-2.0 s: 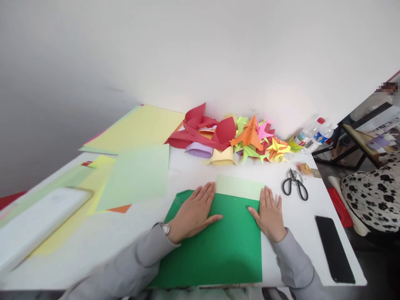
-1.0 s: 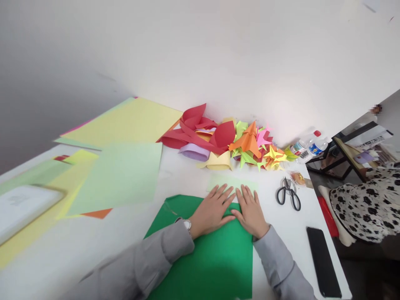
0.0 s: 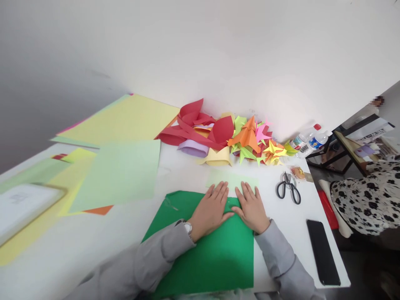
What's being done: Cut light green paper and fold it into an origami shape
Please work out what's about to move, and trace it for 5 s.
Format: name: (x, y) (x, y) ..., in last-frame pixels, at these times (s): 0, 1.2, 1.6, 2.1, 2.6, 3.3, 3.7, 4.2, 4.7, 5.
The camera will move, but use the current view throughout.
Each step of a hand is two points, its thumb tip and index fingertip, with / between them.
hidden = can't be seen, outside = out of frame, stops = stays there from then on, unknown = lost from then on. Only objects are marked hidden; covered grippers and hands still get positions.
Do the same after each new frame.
left hand: (234, 213)/(229, 190) (230, 209)/(222, 190) (230, 209)/(223, 190) (232, 207)/(235, 192) (225, 201)/(217, 185) (220, 195)/(211, 185) (224, 194)/(228, 192) (228, 194)/(228, 194) (233, 199)/(232, 200) (234, 204)/(236, 204)
right hand: (231, 209)/(235, 189) (253, 195)/(250, 198) (258, 194)/(255, 192) (235, 204)/(235, 190) (239, 202)/(238, 192) (242, 200)/(239, 192) (246, 197)/(242, 193) (242, 197)/(241, 193) (239, 200)/(235, 198) (239, 202)/(234, 201)

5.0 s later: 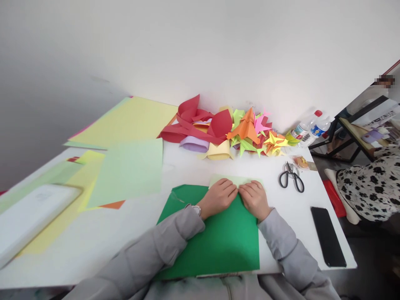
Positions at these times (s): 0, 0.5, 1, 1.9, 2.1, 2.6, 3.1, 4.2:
left hand: (236, 194)/(239, 194) (235, 192)/(236, 192) (223, 182)/(226, 182) (236, 192)/(239, 191) (236, 194)/(239, 193) (227, 187)/(234, 187) (222, 183)/(230, 183) (235, 194)/(238, 195)
right hand: (242, 192)/(237, 191) (244, 193)/(238, 191) (256, 186)/(249, 185) (245, 192)/(240, 191) (242, 194)/(236, 194) (252, 188)/(247, 187) (262, 184)/(257, 182) (245, 193)/(239, 192)

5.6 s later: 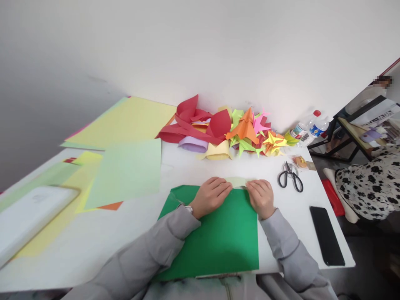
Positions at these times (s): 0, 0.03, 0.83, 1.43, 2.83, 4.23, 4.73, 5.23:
light green paper sheet: (236, 182) (236, 182) (238, 178) (237, 180) (233, 179) (235, 217) (233, 220) (237, 217)
left hand: (230, 190)/(236, 190) (230, 190)/(236, 190) (222, 186)/(231, 183) (219, 186)/(227, 183) (229, 182)/(227, 182) (227, 180)/(226, 183) (227, 182)/(226, 185) (230, 182)/(230, 181)
right hand: (249, 189)/(244, 186) (248, 189)/(243, 186) (262, 184)/(256, 179) (267, 176)/(263, 174) (255, 189)/(249, 189) (237, 203)/(246, 214) (243, 191)/(242, 197) (245, 190)/(245, 195)

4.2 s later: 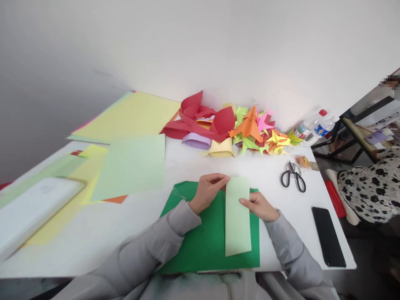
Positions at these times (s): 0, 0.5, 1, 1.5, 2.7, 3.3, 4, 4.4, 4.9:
light green paper sheet: (238, 215) (235, 217) (239, 214) (241, 220) (239, 198) (242, 198) (240, 199) stops
left hand: (230, 178)/(229, 181) (231, 180)/(229, 183) (233, 179)/(233, 179) (247, 203)/(244, 190) (223, 183)/(225, 178) (242, 185)/(242, 179) (241, 185)/(243, 177) stops
right hand: (240, 201)/(248, 212) (245, 189)/(244, 195) (247, 188)/(248, 193) (249, 187)/(249, 195) (256, 176)/(255, 178) (253, 175)/(257, 165) (253, 181)/(246, 174) (249, 184)/(243, 183) (252, 186)/(244, 187)

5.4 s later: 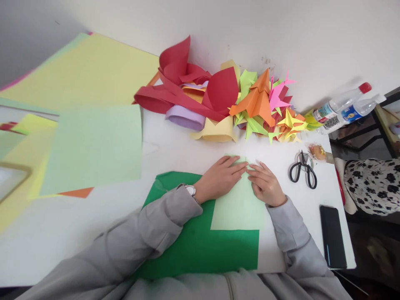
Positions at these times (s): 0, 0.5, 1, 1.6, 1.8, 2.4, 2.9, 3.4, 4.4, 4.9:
left hand: (239, 176)/(247, 170) (240, 177)/(248, 170) (240, 176)/(248, 170) (240, 175)/(244, 168) (235, 164)/(229, 152) (233, 173)/(248, 170) (239, 182)/(245, 178) stops

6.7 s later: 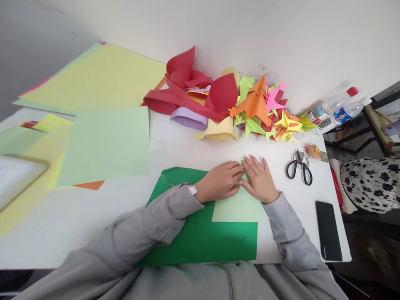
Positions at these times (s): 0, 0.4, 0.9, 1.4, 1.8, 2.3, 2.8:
right hand: (240, 181)/(241, 161) (240, 178)/(243, 158) (235, 181)/(239, 157) (244, 170)/(251, 149) (241, 171)/(243, 155) (240, 174)/(244, 154) (243, 178)/(249, 157)

